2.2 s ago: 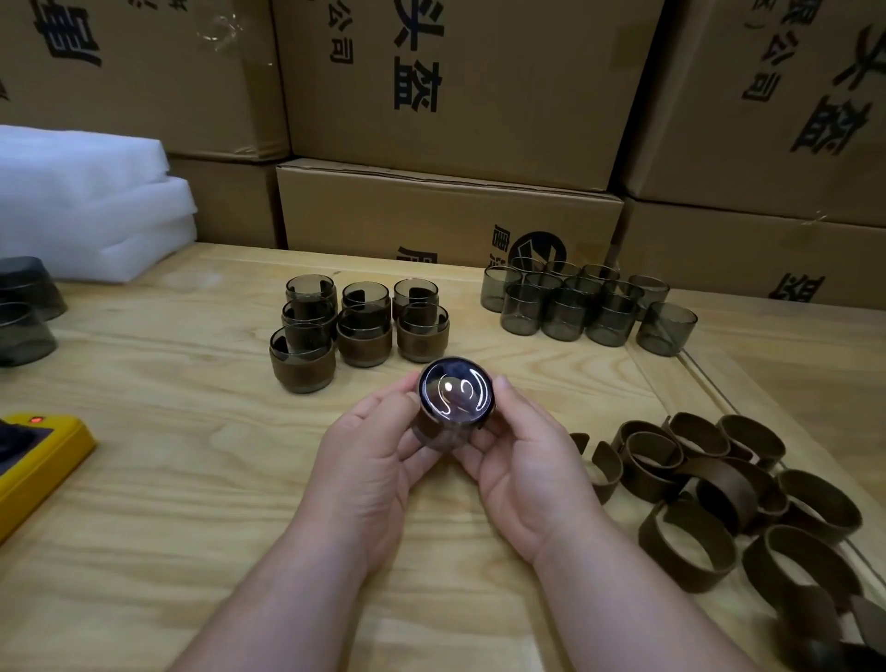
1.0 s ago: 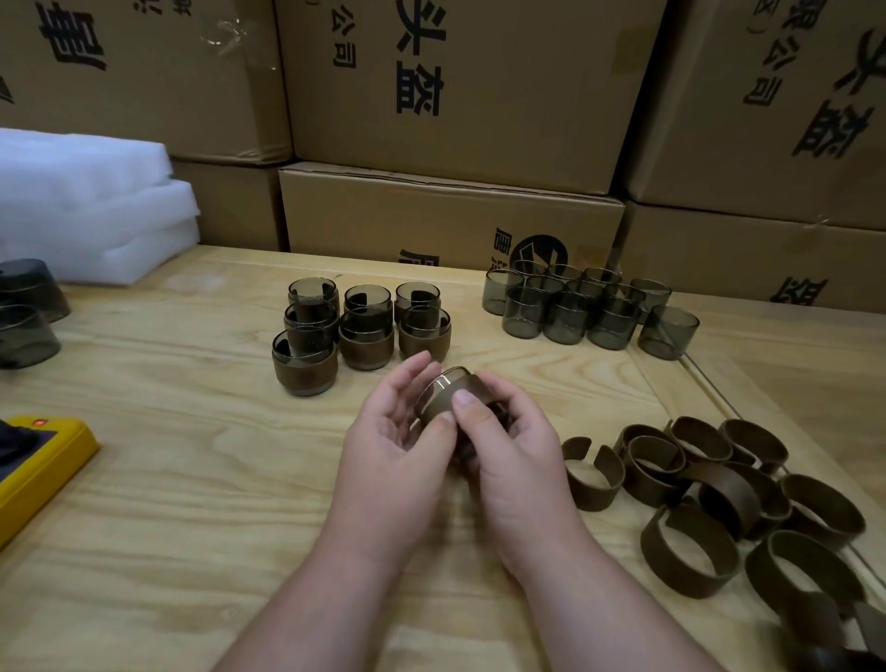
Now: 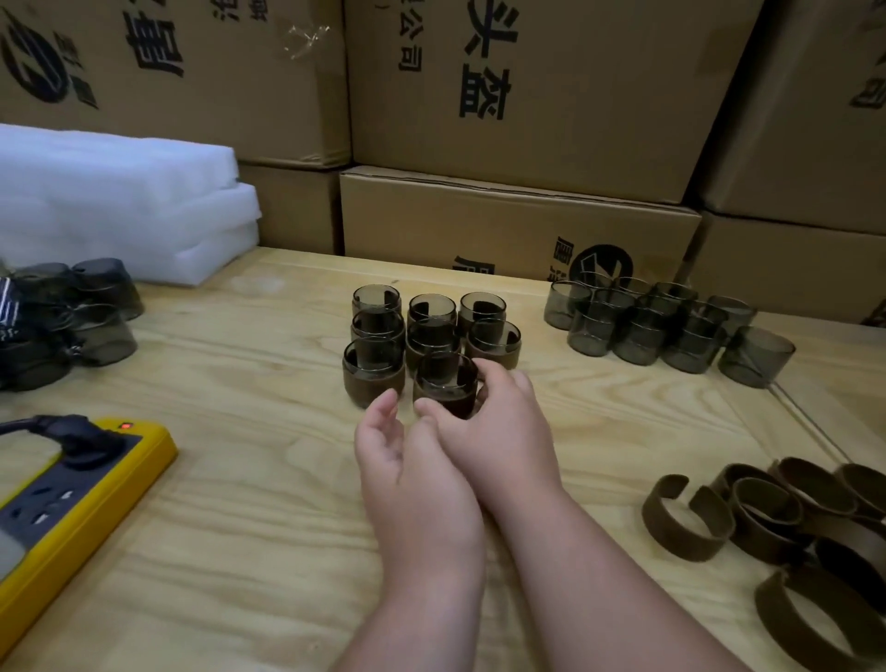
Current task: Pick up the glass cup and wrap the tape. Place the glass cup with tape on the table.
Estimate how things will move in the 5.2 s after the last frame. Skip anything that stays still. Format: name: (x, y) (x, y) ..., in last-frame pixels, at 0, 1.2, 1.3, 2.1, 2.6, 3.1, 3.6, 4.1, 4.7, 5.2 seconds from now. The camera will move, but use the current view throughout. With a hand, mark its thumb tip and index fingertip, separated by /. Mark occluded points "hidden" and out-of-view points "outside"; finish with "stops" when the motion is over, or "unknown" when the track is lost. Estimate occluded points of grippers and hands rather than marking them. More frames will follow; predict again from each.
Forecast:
smoked glass cup: (756, 358) (756, 358) (756, 358) (756, 358) (756, 358) (749, 358) (665, 366) (545, 426) (551, 435) (506, 444)
left hand: (413, 417)/(397, 387) (427, 311)/(363, 266) (419, 301)/(363, 263) (464, 382)/(401, 293) (445, 412)/(437, 424) (472, 407)/(462, 403) (515, 434)/(510, 436) (524, 410)/(501, 385) (539, 441)/(519, 379) (483, 395)/(506, 396)
right hand: (417, 400)/(457, 361) (479, 294)/(503, 294) (476, 290)/(499, 291) (512, 353)/(532, 336) (562, 351)/(569, 316) (745, 355)/(769, 353) (665, 349)/(688, 349) (558, 430)/(546, 400) (561, 422)/(551, 401) (542, 429)/(524, 381)

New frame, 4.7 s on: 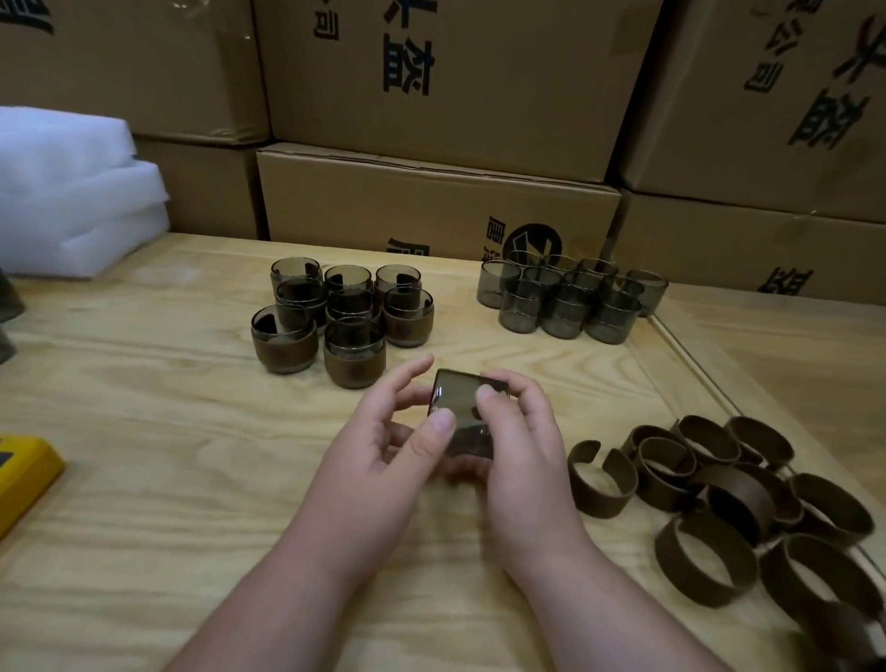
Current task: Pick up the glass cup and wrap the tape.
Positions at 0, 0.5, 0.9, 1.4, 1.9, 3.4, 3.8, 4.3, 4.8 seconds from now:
smoked glass cup: (468, 412) (424, 424) (431, 427) (423, 424) (407, 428) (411, 427) (413, 430) (402, 425) (418, 424)
left hand: (448, 419)/(434, 360) (393, 378)/(422, 377) (437, 422)/(437, 378) (391, 381)/(419, 378) (360, 366)/(403, 384) (390, 379)/(418, 379) (400, 389)/(419, 392) (367, 369)/(401, 378) (375, 379)/(417, 382)
right hand: (475, 399)/(468, 378) (449, 407)/(443, 361) (451, 393)/(426, 408) (469, 402)/(475, 408) (457, 398)/(452, 359) (402, 458)/(427, 388) (400, 421)/(407, 392) (379, 465)/(405, 385) (390, 441)/(421, 377)

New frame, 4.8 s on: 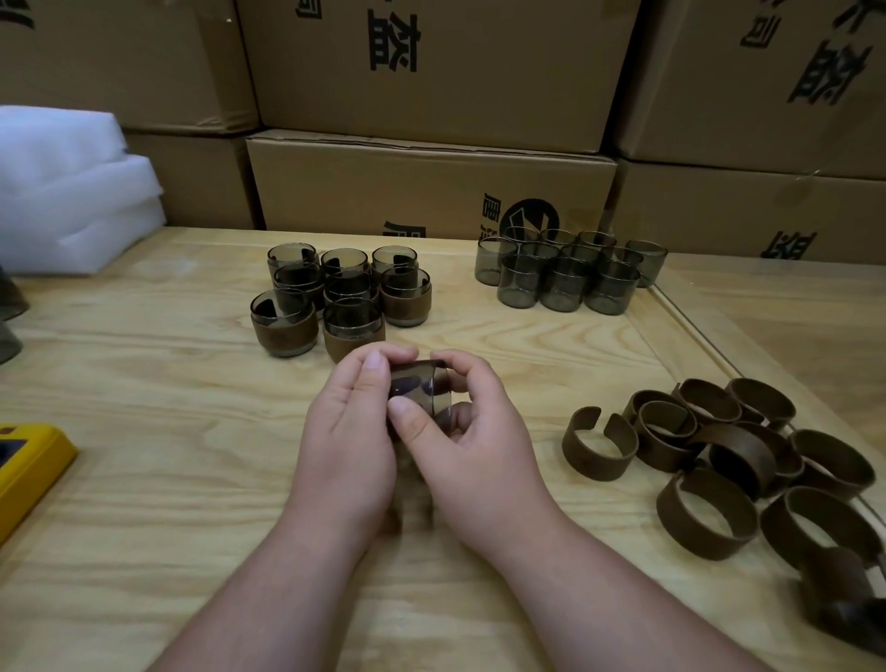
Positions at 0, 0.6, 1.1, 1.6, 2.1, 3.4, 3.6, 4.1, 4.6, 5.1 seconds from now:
smoked glass cup: (418, 396) (461, 362) (463, 385) (458, 393) (456, 380) (440, 372) (433, 366) (406, 378) (378, 375) (422, 394)
left hand: (374, 355)/(416, 355) (392, 360)/(403, 342) (432, 388)/(434, 353) (445, 390)/(435, 352) (432, 360)/(428, 350) (438, 362)/(423, 350) (408, 355)/(404, 350) (407, 350)/(404, 336) (424, 368)/(414, 354) (480, 423)/(432, 367)
right hand: (390, 411)/(419, 349) (428, 389)/(490, 351) (403, 398)/(464, 339) (517, 349)/(455, 368) (514, 351)/(469, 351) (507, 364)/(471, 356) (500, 366)/(465, 360) (433, 390)/(432, 362) (404, 416)/(406, 347) (382, 424)/(418, 352)

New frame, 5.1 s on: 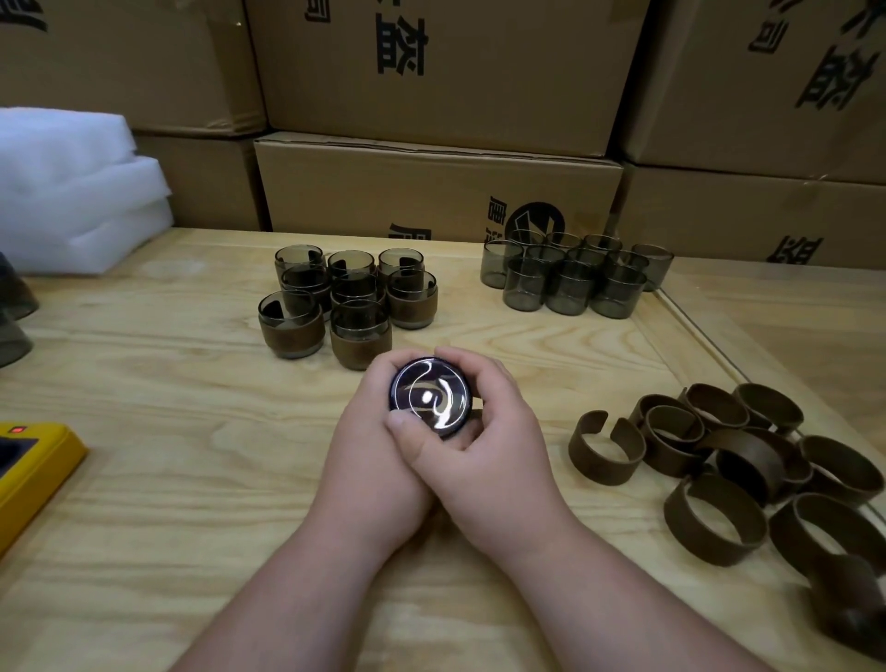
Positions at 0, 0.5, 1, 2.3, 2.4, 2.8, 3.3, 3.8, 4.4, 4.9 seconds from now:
smoked glass cup: (431, 396) (448, 409) (411, 390) (434, 398) (435, 398) (448, 398) (420, 389) (429, 397) (433, 407) (433, 407)
brown C-shaped band: (606, 448) (606, 448) (606, 448) (606, 448) (606, 448) (606, 448) (605, 442) (604, 438) (505, 404) (502, 373)
left hand: (487, 426)/(440, 369) (500, 452)/(467, 373) (382, 336)/(436, 366) (400, 346)/(458, 361) (400, 346)/(457, 354) (391, 348)/(448, 341) (454, 387)/(455, 358) (453, 396)/(439, 334) (397, 368)/(403, 336) (411, 387)/(408, 337)
right hand: (391, 426)/(427, 354) (501, 353)/(469, 377) (469, 362)/(435, 378) (449, 372)/(462, 388) (481, 354)/(462, 390) (515, 371)/(549, 330) (498, 374)/(501, 359) (479, 379)/(496, 351) (486, 411)/(504, 349) (475, 376)/(508, 329)

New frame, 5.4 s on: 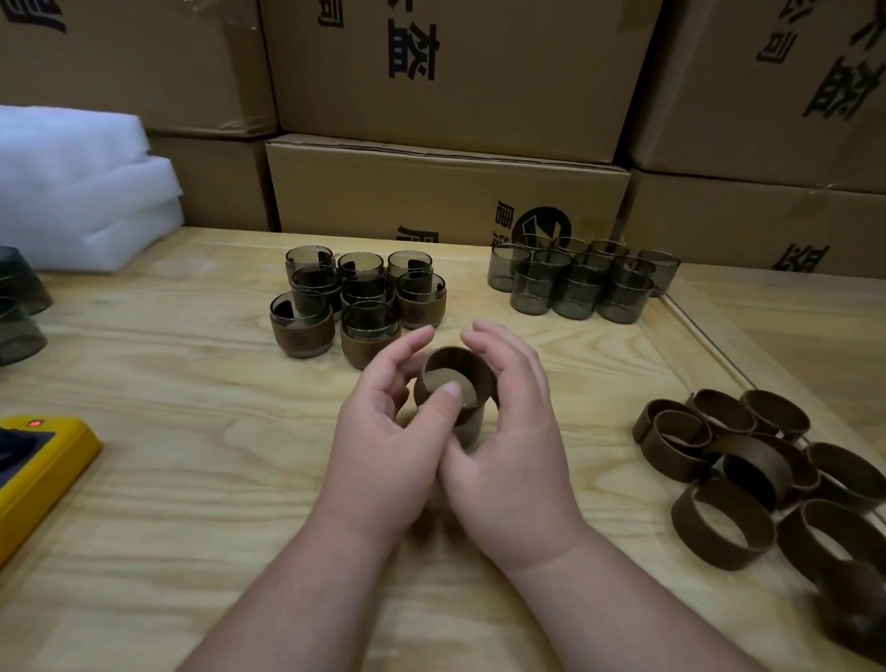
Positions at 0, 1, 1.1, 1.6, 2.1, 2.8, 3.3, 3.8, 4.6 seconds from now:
smoked glass cup: (450, 409) (450, 409) (450, 409) (450, 409) (453, 406) (453, 380) (467, 381) stops
left hand: (453, 394)/(436, 329) (440, 380)/(427, 337) (441, 380)/(428, 337) (434, 374)/(428, 337) (429, 375)/(426, 344) (419, 385)/(414, 359) (429, 398)/(444, 359) (432, 403)/(443, 357) (438, 402)/(429, 344)
right hand: (435, 413)/(458, 334) (456, 399)/(467, 329) (459, 400)/(474, 332) (466, 398)/(473, 340) (476, 387)/(472, 348) (421, 421)/(456, 342) (502, 360)/(467, 350) (501, 356)/(467, 354) (507, 355)/(466, 367)

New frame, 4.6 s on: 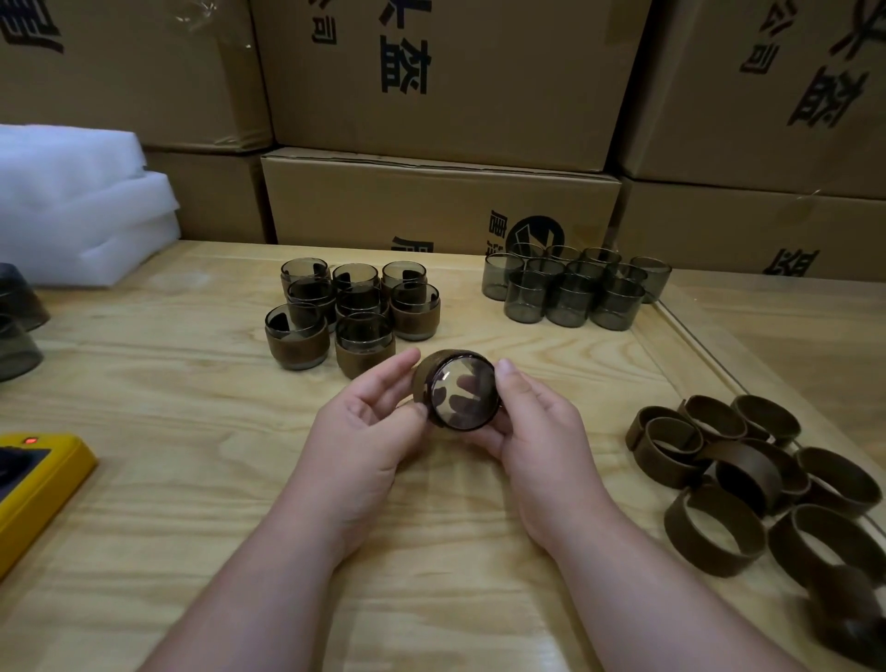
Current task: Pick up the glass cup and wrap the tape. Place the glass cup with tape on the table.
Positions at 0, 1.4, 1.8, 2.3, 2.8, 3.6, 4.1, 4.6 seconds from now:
smoked glass cup: (458, 389) (468, 399) (487, 400) (434, 337) stops
brown C-shaped band: (438, 382) (471, 405) (486, 417) (434, 349) stops
smoked glass cup: (525, 298) (525, 298) (525, 298) (525, 298) (525, 298) (514, 295) (517, 319) (474, 438)
left hand: (431, 413)/(421, 355) (381, 374)/(396, 352) (390, 377)/(407, 357) (395, 375)/(411, 361) (395, 384)/(416, 366) (394, 378)/(410, 363) (397, 380)/(413, 370) (504, 483)/(463, 363)
right hand: (499, 365)/(458, 378) (437, 417)/(484, 356) (456, 418)/(509, 373) (450, 417)/(484, 337) (463, 428)/(487, 381) (497, 326)/(541, 281) (507, 338)/(537, 308) (494, 428)/(501, 445)

